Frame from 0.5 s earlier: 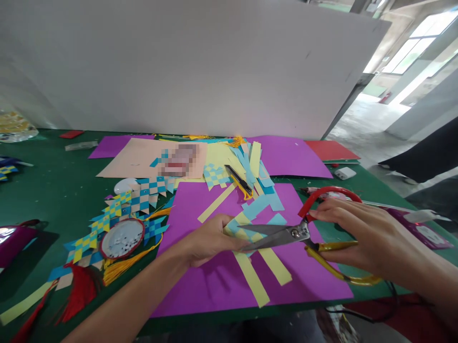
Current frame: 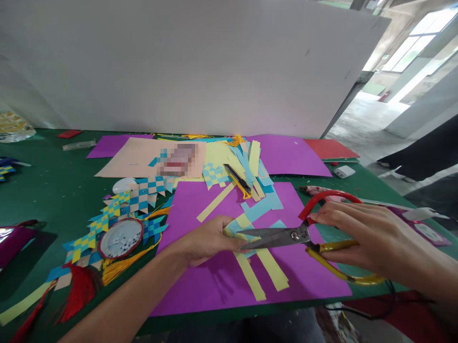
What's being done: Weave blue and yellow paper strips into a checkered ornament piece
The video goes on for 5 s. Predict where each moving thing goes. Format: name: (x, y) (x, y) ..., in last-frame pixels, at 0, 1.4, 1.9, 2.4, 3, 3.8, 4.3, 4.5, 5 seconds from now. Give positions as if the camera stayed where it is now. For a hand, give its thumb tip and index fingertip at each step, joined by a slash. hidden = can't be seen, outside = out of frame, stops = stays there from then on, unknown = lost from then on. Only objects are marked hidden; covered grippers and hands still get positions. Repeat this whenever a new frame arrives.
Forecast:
scissors with red and yellow handles: (301, 234) (334, 186) (318, 232) (313, 231) (306, 229) (298, 228) stops
blue and yellow woven paper piece: (243, 232) (234, 212) (223, 202) (230, 206) stops
left hand: (254, 246)/(250, 242) (247, 215)/(243, 211) (238, 202)/(225, 192) (245, 215)/(233, 198) (243, 213)/(230, 195) stops
right hand: (322, 249)/(319, 227) (333, 211)/(309, 198) (323, 250)/(312, 234) unknown

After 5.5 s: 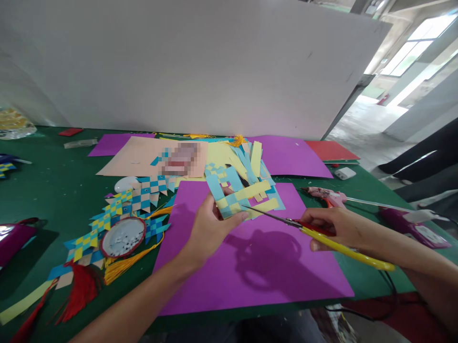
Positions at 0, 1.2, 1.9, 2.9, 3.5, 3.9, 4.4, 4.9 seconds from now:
scissors with red and yellow handles: (299, 227) (317, 200) (294, 190) (296, 199) (288, 192) (291, 190) (300, 189) (310, 182)
blue and yellow woven paper piece: (233, 205) (232, 200) (238, 209) (235, 206) (244, 217) (251, 220) (254, 215) (242, 201)
left hand: (249, 212)/(232, 195) (245, 209)/(231, 190) (253, 216)/(239, 199) (244, 205)/(236, 193) (254, 222)/(247, 208) (248, 208)/(244, 224) (242, 198)/(262, 224) (246, 207)/(242, 198)
right hand: (301, 246)/(303, 233) (324, 224)/(303, 208) (270, 215)/(276, 219) (294, 210)/(299, 199) (274, 213)/(274, 207) (270, 212)/(279, 201) (275, 209)/(285, 192) (288, 192)/(288, 196)

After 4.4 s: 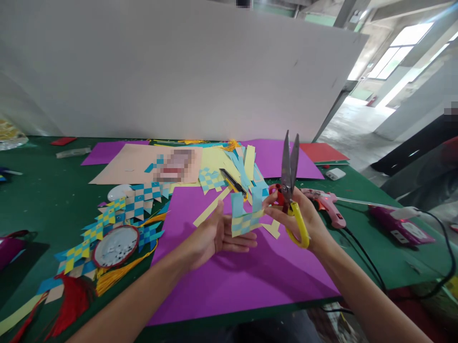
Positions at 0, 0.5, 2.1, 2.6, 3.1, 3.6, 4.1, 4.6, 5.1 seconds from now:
scissors with red and yellow handles: (287, 192) (296, 186) (295, 233) (286, 229) (286, 228) (286, 227) (286, 228) (285, 229) (290, 193)
blue and yellow woven paper piece: (245, 219) (234, 206) (225, 211) (225, 212) (225, 212) (223, 212) (224, 213) (224, 211) (231, 217)
left hand: (232, 203)/(253, 228) (238, 212)/(234, 203) (239, 217)/(226, 209) (239, 218)/(223, 205) (239, 218)/(223, 204) (239, 217)/(225, 205) (239, 216)/(224, 205) (238, 216)/(224, 203) (245, 224)/(231, 208)
right hand: (264, 213)/(274, 196) (277, 196)/(277, 200) (292, 249)/(293, 234) (281, 244)/(284, 230) (282, 243)/(285, 230) (283, 242)/(288, 230) (283, 243)/(292, 231) (294, 261)/(292, 236) (280, 217)/(271, 216)

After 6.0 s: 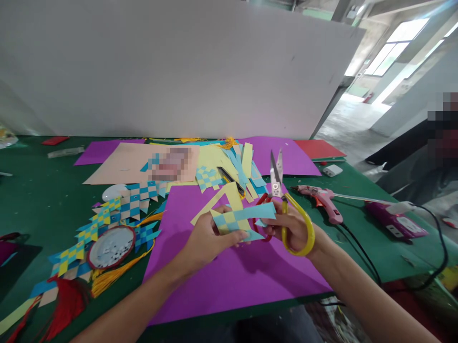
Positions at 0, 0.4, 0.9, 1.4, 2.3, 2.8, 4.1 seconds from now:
scissors with red and yellow handles: (278, 191) (283, 202) (291, 205) (284, 221) (271, 218) (269, 218) (272, 205)
blue and yellow woven paper piece: (235, 222) (230, 217) (232, 217) (233, 228) (236, 232) stops
left hand: (249, 234)/(236, 215) (232, 208)/(235, 212) (232, 206)/(231, 223) (231, 209)/(232, 219) (235, 214)/(234, 220) stops
right hand: (262, 218)/(270, 215) (284, 212)/(288, 205) (295, 233)/(286, 202) (291, 251)/(281, 223) (274, 246)/(272, 225) (273, 246)/(273, 225) (279, 231)/(275, 222)

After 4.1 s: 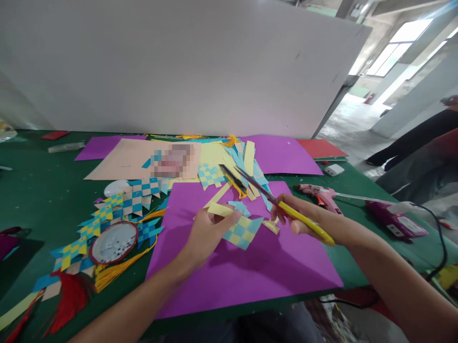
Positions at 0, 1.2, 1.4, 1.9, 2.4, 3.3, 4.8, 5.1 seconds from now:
scissors with red and yellow handles: (276, 202) (294, 205) (315, 214) (285, 219) (281, 217) (280, 219) (255, 173) (251, 176)
blue and yellow woven paper piece: (240, 230) (237, 226) (235, 227) (236, 228) (235, 228) (235, 228) (208, 221) (208, 221)
left hand: (241, 213)/(239, 219) (244, 216)/(239, 218) (243, 214)/(239, 218) (244, 215)/(235, 209) (244, 214)/(227, 203) (245, 214)/(232, 194) (246, 231)/(247, 212) (260, 243)/(259, 223)
right hand: (283, 228)/(278, 219) (288, 232)/(284, 202) (314, 232)/(301, 209) (289, 238)/(282, 222) (281, 235)/(281, 225) (281, 235)/(283, 225) (258, 177)/(256, 176) (256, 182)/(254, 177)

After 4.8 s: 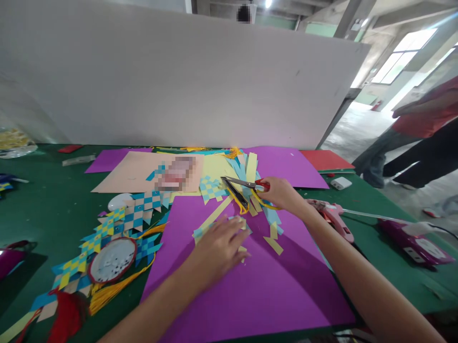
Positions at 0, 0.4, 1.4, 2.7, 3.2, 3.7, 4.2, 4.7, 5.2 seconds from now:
scissors with red and yellow handles: (258, 187) (255, 189) (253, 191) (250, 192) (249, 193) (251, 193) (251, 193) (252, 191) (258, 179)
blue and yellow woven paper piece: (203, 233) (203, 233) (203, 233) (203, 233) (203, 233) (212, 244) (212, 242) (218, 190) (208, 187)
long yellow paper strip: (216, 212) (216, 212) (216, 212) (216, 212) (216, 212) (216, 212) (216, 212) (216, 212) (226, 201)
blue paper offcuts: (234, 219) (242, 225) (240, 258) hidden hidden hidden hidden hidden hidden
left hand: (247, 252)/(249, 230) (263, 267)/(262, 243) (305, 276)/(290, 238) unknown
right hand: (260, 192)/(259, 190) (259, 196)/(257, 191) (260, 197)/(259, 190) (258, 198)/(258, 192) (258, 192)/(257, 193) (291, 175)/(288, 176) (278, 182)/(276, 186) (265, 196)/(266, 193) (269, 194)/(267, 173)

